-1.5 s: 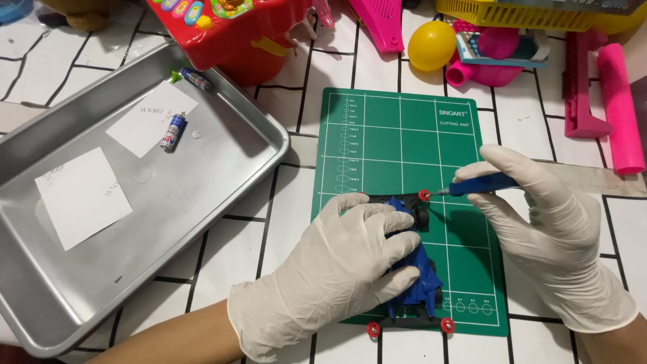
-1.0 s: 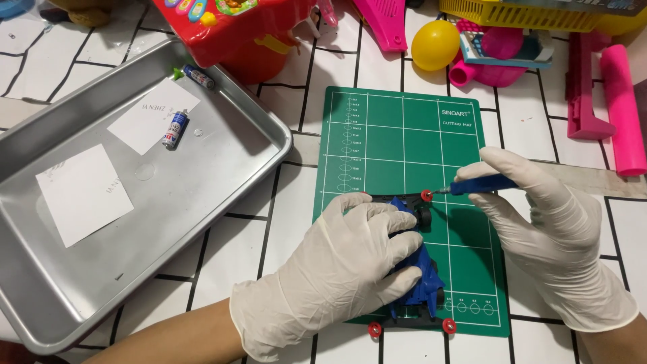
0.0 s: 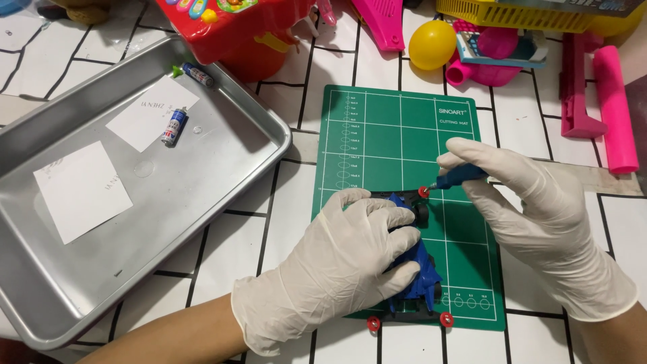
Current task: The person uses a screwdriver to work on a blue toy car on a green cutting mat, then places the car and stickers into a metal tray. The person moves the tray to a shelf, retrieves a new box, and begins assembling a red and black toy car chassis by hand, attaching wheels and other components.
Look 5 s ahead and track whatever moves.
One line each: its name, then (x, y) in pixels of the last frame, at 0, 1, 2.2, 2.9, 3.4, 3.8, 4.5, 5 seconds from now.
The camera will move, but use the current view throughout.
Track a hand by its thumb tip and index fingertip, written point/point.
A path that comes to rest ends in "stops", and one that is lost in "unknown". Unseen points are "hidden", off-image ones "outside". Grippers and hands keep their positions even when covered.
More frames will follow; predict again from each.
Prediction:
blue toy car: (409, 259) (409, 260) (409, 260) (410, 260) (395, 260) stops
blue-handled screwdriver: (460, 177) (447, 174) (455, 174) (448, 185) (474, 188) (477, 188) (464, 189) (474, 184)
blue and white battery: (174, 126) (174, 126) (174, 126) (174, 126) (175, 125) (175, 123) (242, 124) (242, 124)
sticker sheet with blue and orange decals: (83, 192) (83, 192) (83, 192) (83, 192) (83, 192) (83, 192) (70, 221) outside
left hand: (415, 265)/(410, 238) (418, 265)/(411, 237) (416, 265)/(410, 238) (416, 265)/(411, 238) (202, 157)/(213, 148) (177, 142)/(154, 132) (101, 228)/(79, 145) (80, 139)/(78, 121)
right hand: (466, 179)/(458, 146) (464, 179)/(459, 143) (464, 174)/(471, 137) (457, 181)/(460, 163) (469, 191)/(469, 159) (466, 193)/(467, 146) (463, 192)/(461, 152) (475, 185)/(474, 133)

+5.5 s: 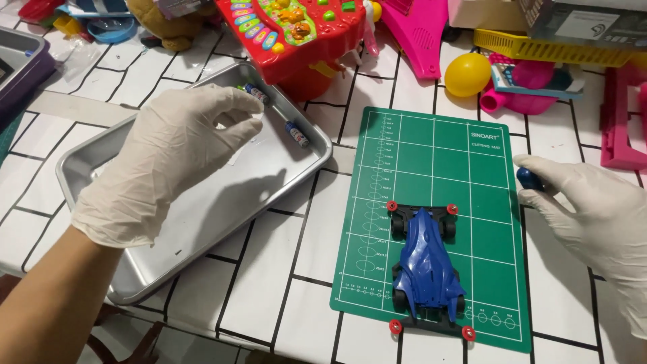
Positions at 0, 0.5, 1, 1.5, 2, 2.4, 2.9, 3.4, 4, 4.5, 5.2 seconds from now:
blue toy car: (426, 263) (426, 263) (426, 263) (426, 263) (426, 263) (426, 263) (426, 263) (423, 264) (426, 283) (460, 326) (452, 200)
blue-handled screwdriver: (530, 180) (553, 190) (555, 199) stops
gray cardboard box bottom: (584, 20) (584, 20) (590, 1) outside (548, 39) (475, 111) (445, 91) (436, 97) (446, 99) (454, 152) (446, 220)
left hand: (255, 124)/(255, 110) (279, 159)/(286, 148) (268, 184)/(273, 166) (292, 220)/(295, 201) (387, 185)/(386, 137) (416, 148)/(386, 106) (392, 135)/(368, 78) (391, 140)/(371, 80) (399, 147)/(381, 89) (403, 190)/(387, 134) (385, 249)/(369, 186)
right hand: (522, 192)/(517, 162) (529, 194)/(523, 159) (575, 51)/outside (596, 18)/(597, 8) (549, 113)/(523, 122) (467, 222)/(441, 219) outside/(391, 244) (432, 340)/(392, 206) (440, 361)/(391, 224) (441, 358)/(406, 267) (445, 266)/(425, 140)

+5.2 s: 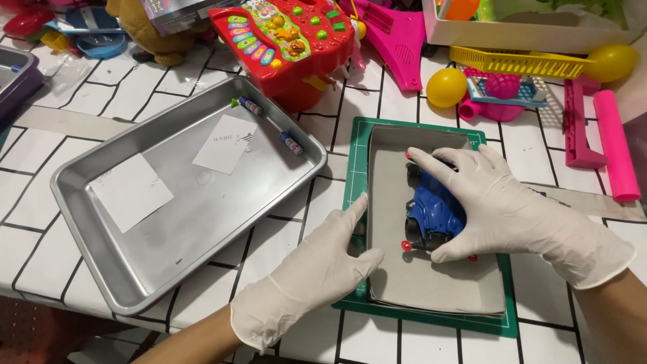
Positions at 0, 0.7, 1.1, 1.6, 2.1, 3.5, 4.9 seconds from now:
sticker sheet with blue and orange decals: (131, 192) (131, 192) (152, 198) (141, 184) (183, 178) (196, 219) (196, 219)
sticker sheet with striped decals: (224, 144) (224, 144) (224, 144) (224, 144) (224, 144) (225, 152) (427, 260)
left hand: (380, 252)/(362, 194) (187, 218)/(194, 166) (153, 226)/(150, 193) (99, 149)/(109, 134) (147, 135)/(167, 128) (192, 146)/(189, 110) (432, 239)/(424, 243)
right hand: (435, 266)/(411, 150) (436, 258)/(414, 153) (452, 245)/(433, 140) (465, 228)/(448, 137) (464, 225)/(449, 138) (466, 227)/(452, 142) (473, 213)/(457, 204)

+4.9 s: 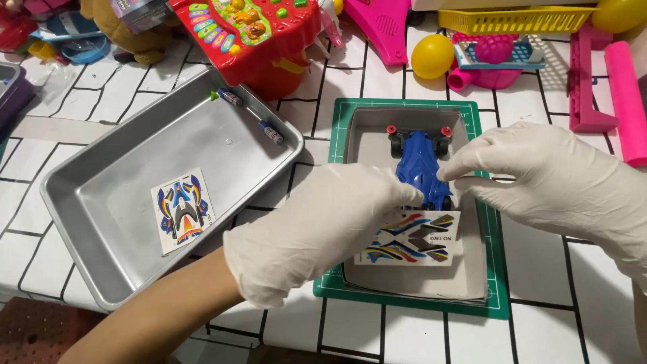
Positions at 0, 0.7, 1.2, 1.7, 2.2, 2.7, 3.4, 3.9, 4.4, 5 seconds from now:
blue toy car: (420, 172) (420, 172) (420, 172) (429, 166) (431, 160) (424, 160) (418, 129) (432, 129) (437, 145) (438, 130)
gray cardboard box bottom: (414, 205) (414, 205) (416, 202) (425, 198) (423, 182) (414, 185) (411, 150) (424, 154) (429, 166) (426, 149)
sticker sheet with striped decals: (408, 239) (410, 257) (410, 257) (419, 259) (420, 253) (414, 246) (409, 217) (414, 222) (422, 230) (423, 217)
left hand: (410, 216)/(403, 221) (398, 173)/(392, 133) (362, 178)/(347, 179) (367, 181)/(359, 150) (374, 169)/(361, 151) (359, 188)/(364, 172) (357, 159)/(369, 147) (363, 154)/(361, 153) (364, 171)/(353, 177) (363, 158)/(358, 159)
right hand: (459, 186)/(442, 178) (481, 152)/(459, 135) (470, 182)/(470, 139) (489, 178)/(471, 143) (485, 172)/(483, 146) (471, 155)/(476, 145) (495, 205)/(488, 192) (504, 214)/(502, 200) (515, 220)/(515, 213) (517, 211)/(514, 213)

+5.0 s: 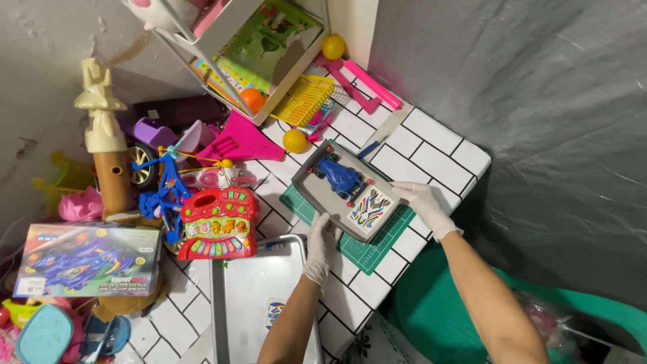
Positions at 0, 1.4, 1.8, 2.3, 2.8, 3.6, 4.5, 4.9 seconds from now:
blue toy car: (340, 177) outside outside outside outside outside outside outside
gray cardboard box bottom: (347, 191) outside outside outside outside outside stops
sticker sheet with striped decals: (370, 209) outside outside outside outside outside outside outside
left hand: (329, 215)/(317, 211) outside outside outside outside outside outside outside
right hand: (394, 190)/(393, 185) outside outside outside outside outside outside outside

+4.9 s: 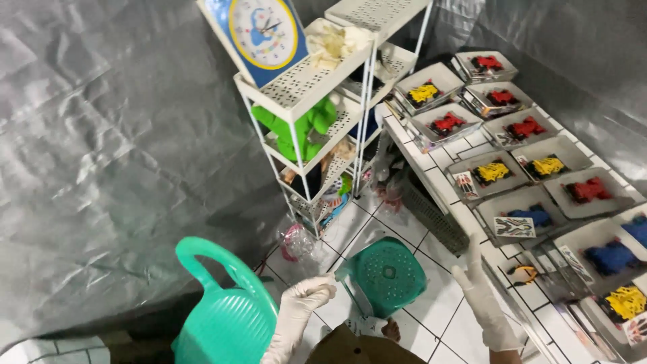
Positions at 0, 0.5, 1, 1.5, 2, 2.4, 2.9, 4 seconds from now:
left hand: (328, 292)/(331, 278) (243, 337)/(253, 319) outside/(223, 353) outside outside outside outside outside
right hand: (454, 263)/(476, 234) (366, 278)/(360, 247) (294, 280)/(282, 274) (219, 329)/(205, 331) outside outside outside outside

